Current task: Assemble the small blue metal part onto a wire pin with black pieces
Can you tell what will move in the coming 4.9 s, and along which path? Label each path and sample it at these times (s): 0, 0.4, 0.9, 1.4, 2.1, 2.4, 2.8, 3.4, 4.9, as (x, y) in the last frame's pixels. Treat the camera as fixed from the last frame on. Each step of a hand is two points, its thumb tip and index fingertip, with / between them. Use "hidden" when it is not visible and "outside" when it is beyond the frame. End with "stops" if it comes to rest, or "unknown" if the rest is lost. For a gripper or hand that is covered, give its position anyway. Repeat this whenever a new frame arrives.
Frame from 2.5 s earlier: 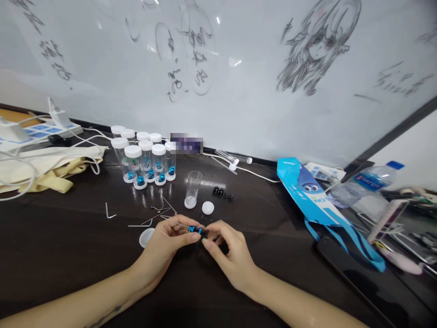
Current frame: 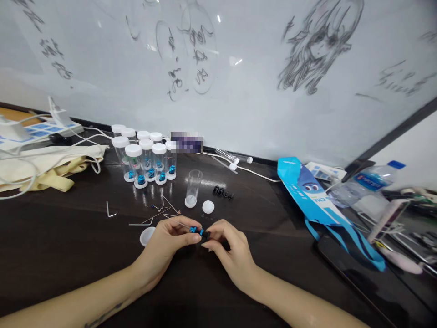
right hand: (205, 241)/(207, 240) (206, 238)/(207, 244) (205, 240)/(206, 243) (204, 241)/(207, 243) (210, 235)/(210, 250) (206, 240)/(206, 240) (206, 241)/(206, 234) (218, 234)/(206, 233) (219, 233)/(206, 235)

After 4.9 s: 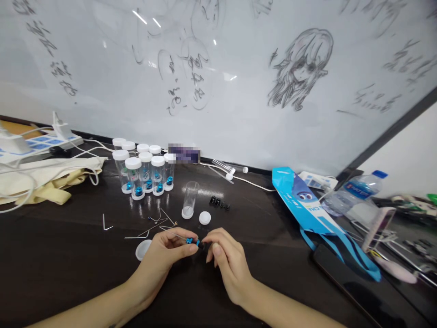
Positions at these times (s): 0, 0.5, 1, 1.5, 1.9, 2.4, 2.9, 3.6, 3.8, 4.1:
right hand: (215, 244)/(202, 247) (210, 245)/(206, 260) (203, 252)/(203, 252) (206, 245)/(208, 262) (202, 252)/(203, 256) (201, 251)/(205, 260) (210, 245)/(207, 266) (215, 244)/(202, 250) (212, 242)/(205, 261) (202, 251)/(203, 257)

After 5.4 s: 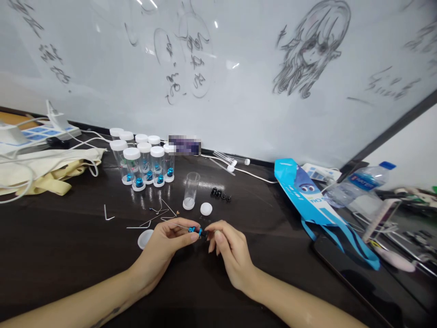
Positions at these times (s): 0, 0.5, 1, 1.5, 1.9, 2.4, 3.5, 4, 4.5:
right hand: (217, 232)/(205, 234) (216, 232)/(205, 233) (217, 232)/(206, 232) (219, 232)/(205, 234) (218, 231)/(204, 234) (208, 234)/(208, 252) (214, 233)/(205, 240) (203, 239)/(206, 243) (208, 235)/(208, 251)

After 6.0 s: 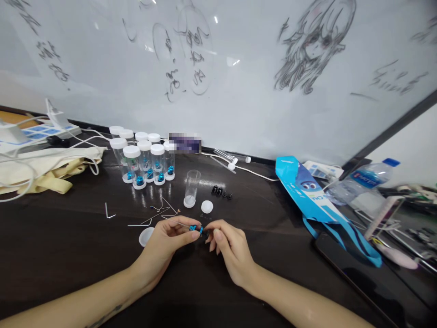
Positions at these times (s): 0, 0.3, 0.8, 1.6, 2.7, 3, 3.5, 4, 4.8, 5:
right hand: (215, 230)/(205, 235) (215, 233)/(204, 236) (218, 231)/(207, 230) (216, 232)/(206, 235) (217, 231)/(204, 232) (216, 230)/(205, 230) (207, 236)/(206, 242) (204, 238)/(205, 242) (216, 230)/(205, 232) (216, 231)/(206, 235)

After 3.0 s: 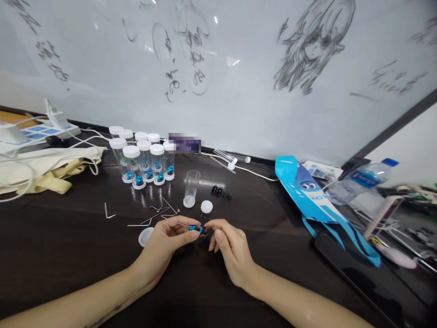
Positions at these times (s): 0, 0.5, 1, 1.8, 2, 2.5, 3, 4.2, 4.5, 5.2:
right hand: (216, 230)/(205, 230) (207, 236)/(206, 242) (203, 238)/(205, 241) (215, 230)/(205, 232) (216, 231)/(206, 235) (217, 231)/(206, 234) (204, 239)/(207, 243) (216, 231)/(206, 240) (217, 231)/(205, 237) (204, 240)/(205, 241)

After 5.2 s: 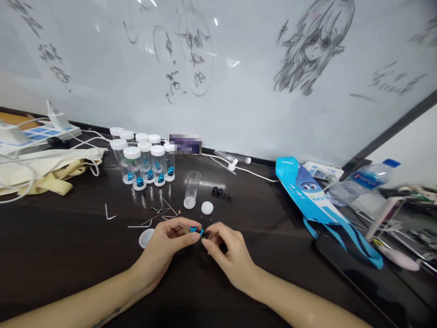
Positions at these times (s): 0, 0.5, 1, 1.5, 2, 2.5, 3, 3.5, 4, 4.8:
right hand: (204, 241)/(205, 243) (206, 239)/(208, 250) (206, 244)/(206, 238) (208, 235)/(211, 251) (205, 236)/(205, 240) (205, 236)/(210, 248) (205, 238)/(207, 241) (204, 238)/(207, 240) (204, 237)/(208, 244) (206, 236)/(209, 248)

